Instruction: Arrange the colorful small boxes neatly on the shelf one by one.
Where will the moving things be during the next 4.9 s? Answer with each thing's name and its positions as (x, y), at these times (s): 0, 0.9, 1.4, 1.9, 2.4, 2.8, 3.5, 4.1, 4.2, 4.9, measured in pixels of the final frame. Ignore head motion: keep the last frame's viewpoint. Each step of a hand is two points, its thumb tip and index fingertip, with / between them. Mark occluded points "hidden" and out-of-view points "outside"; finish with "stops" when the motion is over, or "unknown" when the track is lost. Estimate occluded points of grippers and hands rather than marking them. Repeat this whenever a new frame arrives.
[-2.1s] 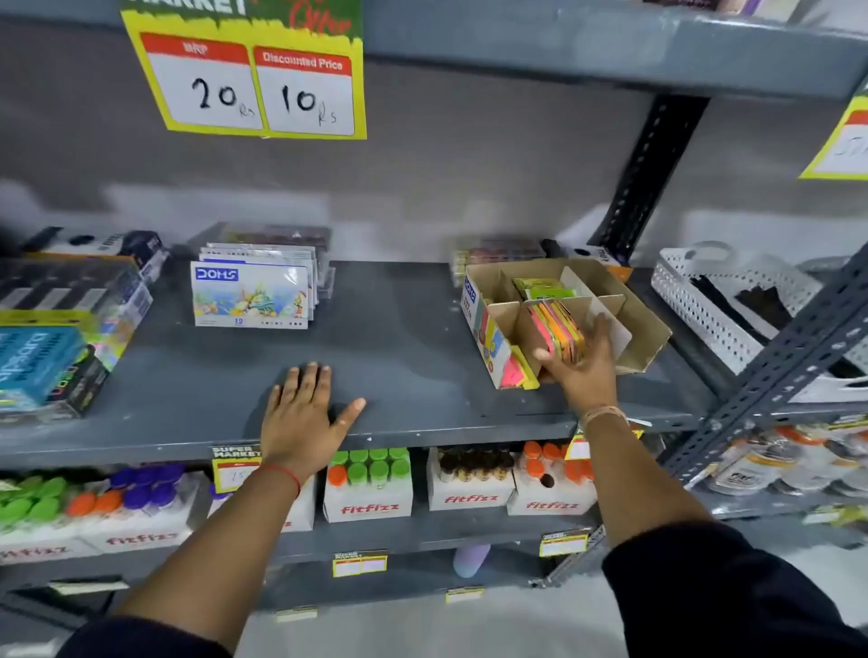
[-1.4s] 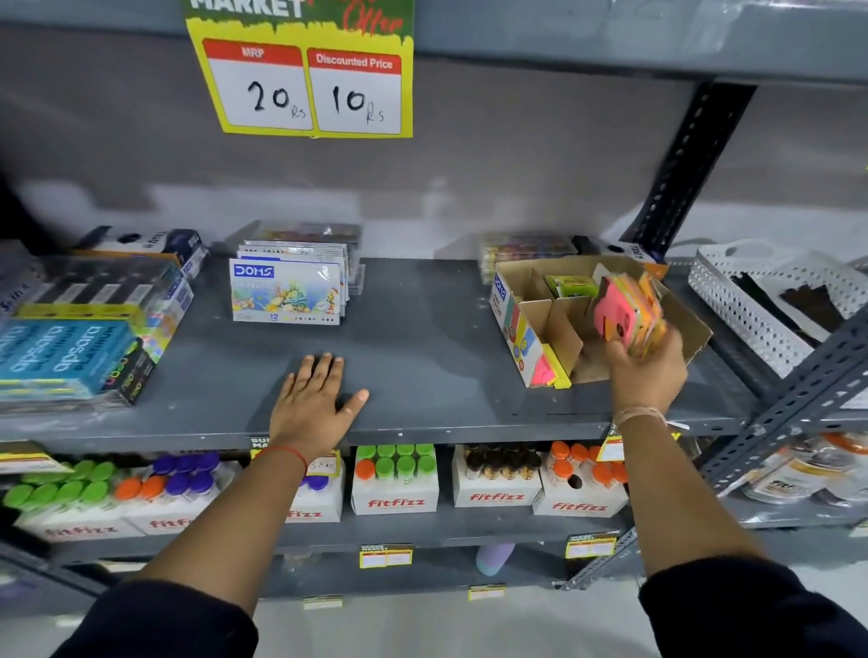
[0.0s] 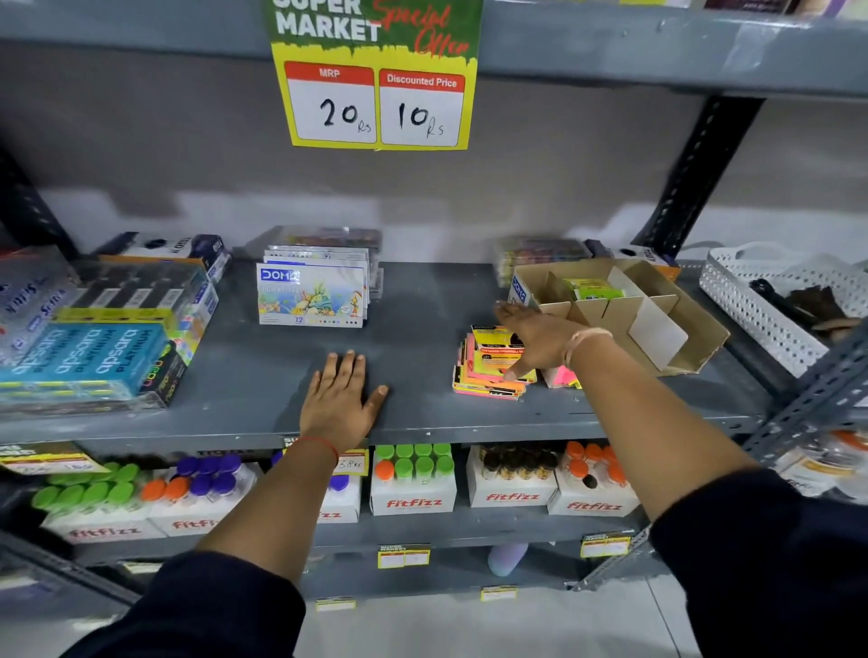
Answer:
orange small box: (495, 350) (496, 327) (496, 301) (393, 346) (388, 344) stops
yellow small box: hidden (504, 355) (504, 355) (504, 355) (504, 355) (501, 356) (415, 364) (395, 393) stops
left hand: (382, 384)/(359, 350) (378, 384)/(360, 351) (377, 385)/(360, 353) (356, 381)/(338, 352) (357, 382)/(340, 351) (357, 381)/(340, 351) (343, 381)/(338, 350) stops
right hand: (502, 374)/(495, 306) (503, 321)/(509, 332) (511, 269)/(503, 263) (403, 339)/(391, 323) (406, 359)/(393, 334) (500, 383)/(479, 321) (419, 393)/(406, 347) (390, 415)/(385, 379) (390, 416)/(386, 380) (389, 406)/(384, 356)

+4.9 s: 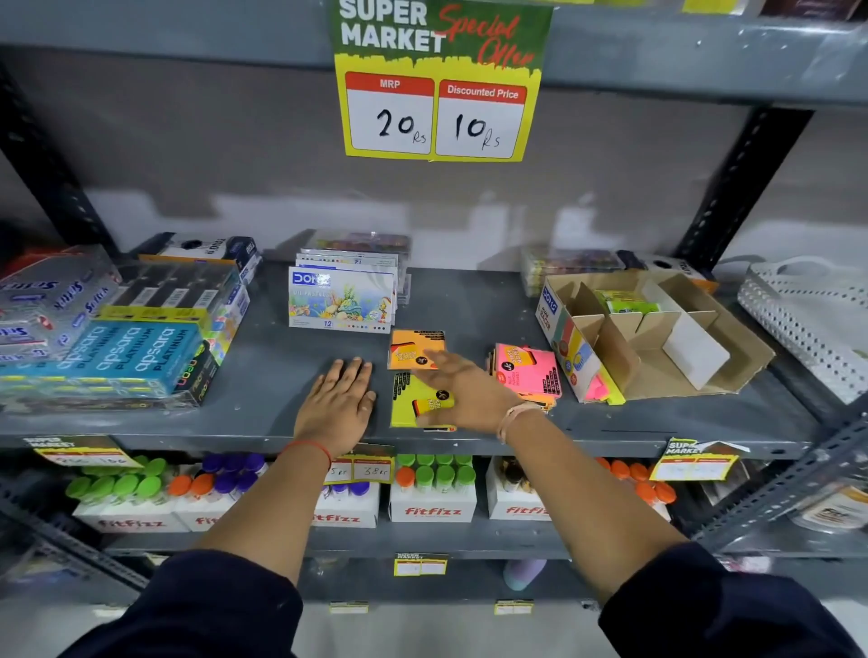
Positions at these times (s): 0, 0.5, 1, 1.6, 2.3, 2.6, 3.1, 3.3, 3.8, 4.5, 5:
pink small box: (526, 370) (522, 368) (490, 321) (480, 324) stops
orange small box: hidden (520, 383) (520, 383) (520, 383) (519, 352) (447, 331) (417, 347) stops
yellow small box: hidden hidden hidden hidden (500, 380) (500, 380) (500, 380) (500, 380) (517, 382) (421, 398) (423, 399)
right hand: (417, 415)/(413, 364) (531, 391)/(520, 349) (494, 339)/(487, 312) (488, 324)/(484, 323) (507, 379)/(510, 330) (437, 353)/(437, 315) (412, 362)/(409, 332) (413, 361)/(406, 333) (522, 413)/(507, 360) (426, 424)/(411, 378) (482, 397)/(473, 334)

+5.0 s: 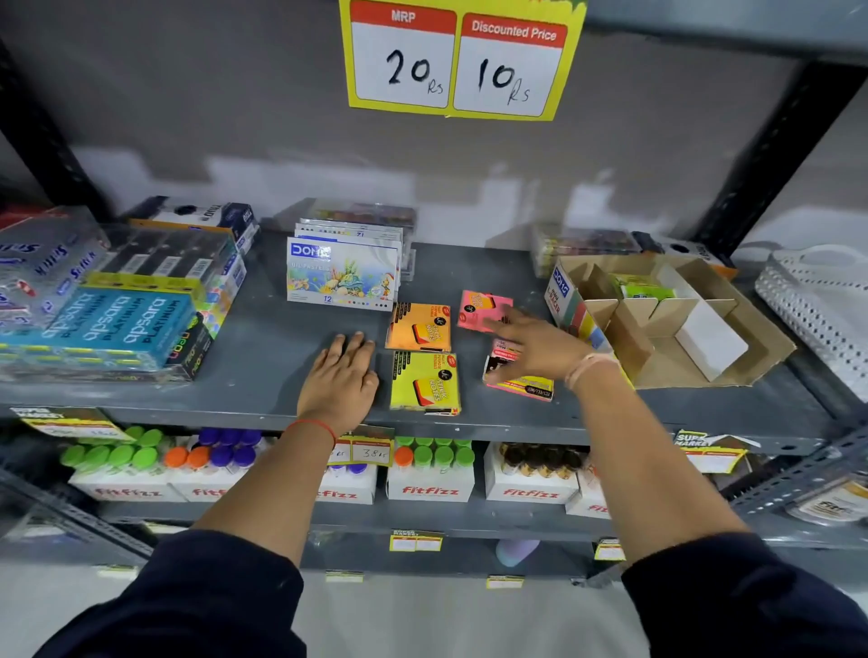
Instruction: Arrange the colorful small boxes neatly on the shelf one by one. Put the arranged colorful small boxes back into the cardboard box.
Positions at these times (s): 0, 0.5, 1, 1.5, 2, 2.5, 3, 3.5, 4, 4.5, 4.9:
pink small box with black and yellow label: (519, 372) (514, 345) (486, 307) (486, 311) (503, 365) (504, 375) (502, 376) (619, 297) (674, 349) (640, 363) (642, 361)
right hand: (486, 381)/(479, 315) (516, 372)/(514, 333) (495, 326)/(490, 294) (485, 337)/(480, 301) (502, 391)/(497, 350) (502, 403)/(496, 344) (504, 407)/(495, 332) (611, 337)/(615, 267) (692, 378)/(658, 317) (637, 391)/(618, 335) (643, 390)/(622, 334)

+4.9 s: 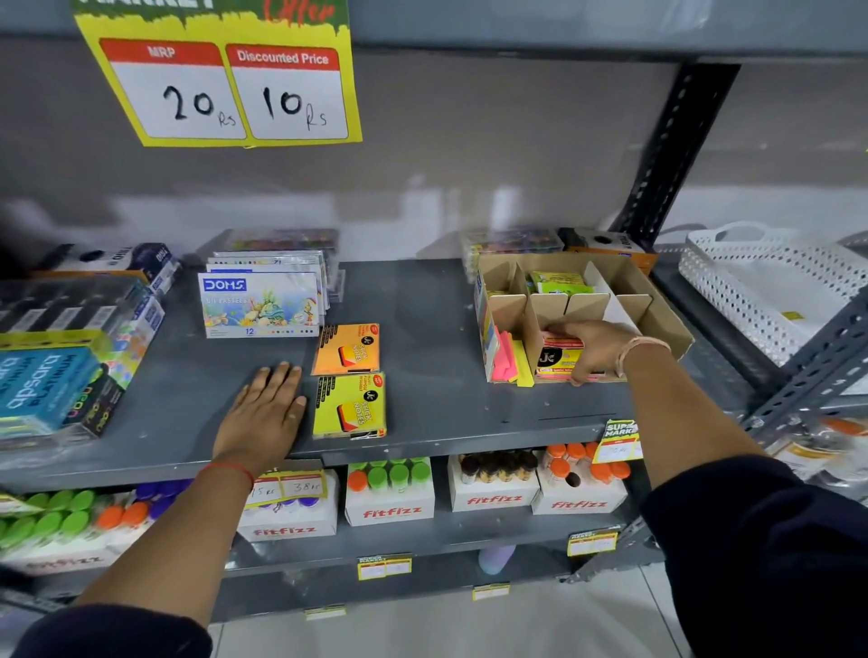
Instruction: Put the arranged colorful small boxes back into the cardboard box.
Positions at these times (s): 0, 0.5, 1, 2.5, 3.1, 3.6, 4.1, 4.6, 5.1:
yellow small box: (350, 403) (350, 403) (348, 404) (383, 352) (566, 333) (562, 341) stops
left hand: (298, 395)/(295, 360) (299, 395)/(295, 361) (298, 396)/(294, 363) (299, 393)/(295, 361) (298, 395)/(294, 362) (298, 392)/(291, 360) (325, 393)/(305, 363) stops
right hand: (571, 385)/(549, 331) (572, 379)/(565, 347) (368, 450)/(359, 378) (373, 393)/(409, 355) (544, 355)/(579, 336) (566, 336)/(572, 346) (364, 370)/(356, 320) (355, 377)/(354, 336) (357, 379)/(354, 337)

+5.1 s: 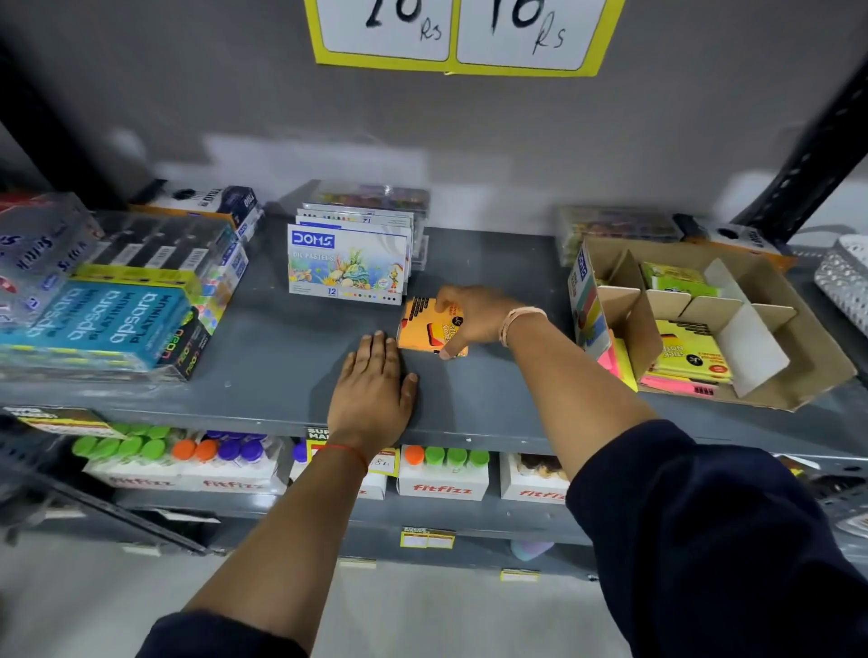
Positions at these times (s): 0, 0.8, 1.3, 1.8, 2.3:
orange small box: (433, 326) (450, 361) (498, 306) (698, 333) (682, 346)
right hand: (440, 357)/(438, 311) (451, 397)/(477, 347) (488, 341)/(528, 311) (672, 348)/(724, 344) (696, 348)/(692, 342)

